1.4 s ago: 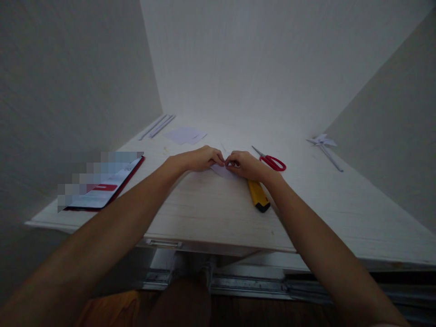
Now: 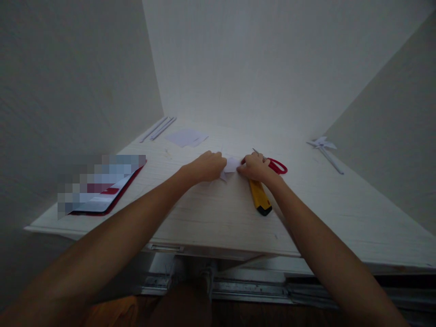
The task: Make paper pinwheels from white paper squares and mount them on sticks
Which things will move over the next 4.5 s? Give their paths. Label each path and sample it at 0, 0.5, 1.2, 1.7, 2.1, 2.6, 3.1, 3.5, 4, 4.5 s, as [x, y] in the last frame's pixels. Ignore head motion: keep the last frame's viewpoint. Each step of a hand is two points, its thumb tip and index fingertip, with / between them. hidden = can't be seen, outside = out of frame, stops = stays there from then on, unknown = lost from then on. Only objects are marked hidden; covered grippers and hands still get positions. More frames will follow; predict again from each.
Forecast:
left hand: [219, 167]/[218, 171] [218, 169]/[218, 172] [212, 176]/[224, 172] [217, 174]/[222, 171] stops
right hand: [239, 168]/[242, 165] [236, 162]/[234, 163] [227, 166]/[224, 166] [228, 167]/[224, 168] [228, 169]/[224, 168] [227, 166]/[224, 166] [229, 170]/[223, 167] [229, 168]/[227, 157] [229, 169]/[229, 164] [233, 164]/[234, 169]

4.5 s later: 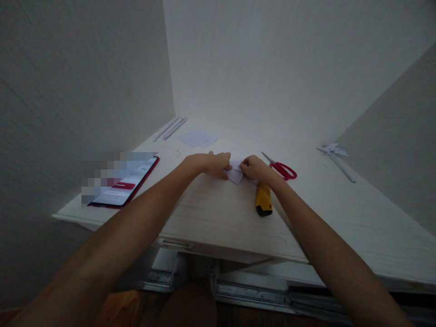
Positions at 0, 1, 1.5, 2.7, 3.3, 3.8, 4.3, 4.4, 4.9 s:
right hand: [242, 166]/[242, 171] [238, 166]/[243, 172] [240, 166]/[238, 168] [241, 166]/[237, 167] [243, 168]/[245, 170] [243, 170]/[242, 170] [240, 170]/[239, 166] [241, 175]/[238, 171] [244, 176]/[242, 176]

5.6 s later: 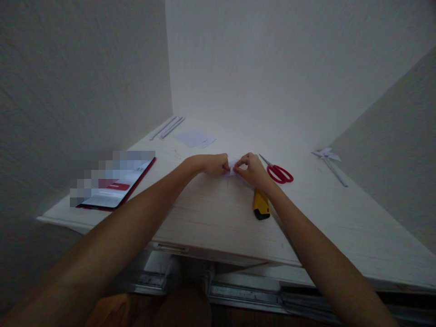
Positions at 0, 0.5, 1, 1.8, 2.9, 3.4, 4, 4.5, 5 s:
white paper pinwheel head: [232, 169] [231, 169] [230, 168] [233, 171] [233, 171] [234, 170] [234, 170] [235, 170] [238, 178]
left hand: [223, 172]/[218, 175] [221, 170]/[218, 172] [222, 170]/[218, 173] [227, 169]/[229, 171] [227, 174]/[228, 174] [228, 174]/[228, 176] [229, 176]/[229, 176] [233, 173]/[230, 176] [240, 181]/[231, 188]
right hand: [235, 168]/[235, 168] [234, 168]/[234, 169] [232, 168]/[232, 168] [239, 167]/[233, 172] [242, 176]/[232, 178] [243, 177]/[234, 178] [242, 172]/[233, 173] [242, 172]/[232, 173] [241, 179]/[235, 184]

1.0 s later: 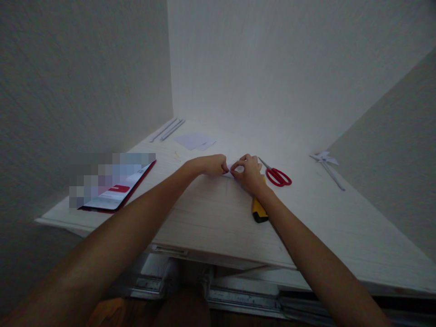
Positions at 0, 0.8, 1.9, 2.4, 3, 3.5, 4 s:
white paper pinwheel head: [230, 171] [232, 174] [233, 174] [233, 173] [233, 173] [234, 173] [237, 181]
left hand: [221, 173]/[218, 176] [226, 172]/[228, 174] [227, 176]/[227, 177] [227, 177]/[228, 179] [228, 178]/[229, 179] [232, 176]/[229, 179] [239, 184]/[230, 191]
right hand: [231, 171]/[231, 171] [238, 170]/[232, 174] [241, 179]/[231, 180] [242, 179]/[233, 181] [241, 175]/[232, 176] [241, 175]/[232, 176] [240, 182]/[234, 187]

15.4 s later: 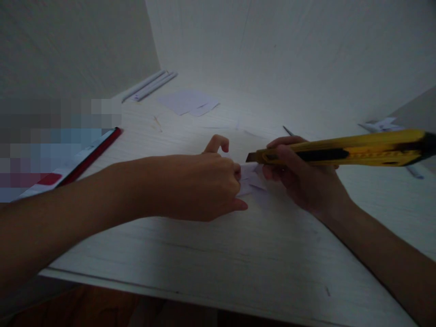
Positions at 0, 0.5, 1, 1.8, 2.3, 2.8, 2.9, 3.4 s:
yellow utility knife: [344, 152] [294, 134] [280, 141] [271, 140] [267, 140] stops
right hand: [277, 145]/[277, 148] [274, 143]/[273, 140] [267, 151]/[265, 154] [256, 155]/[256, 153] [251, 157]/[252, 154] stops

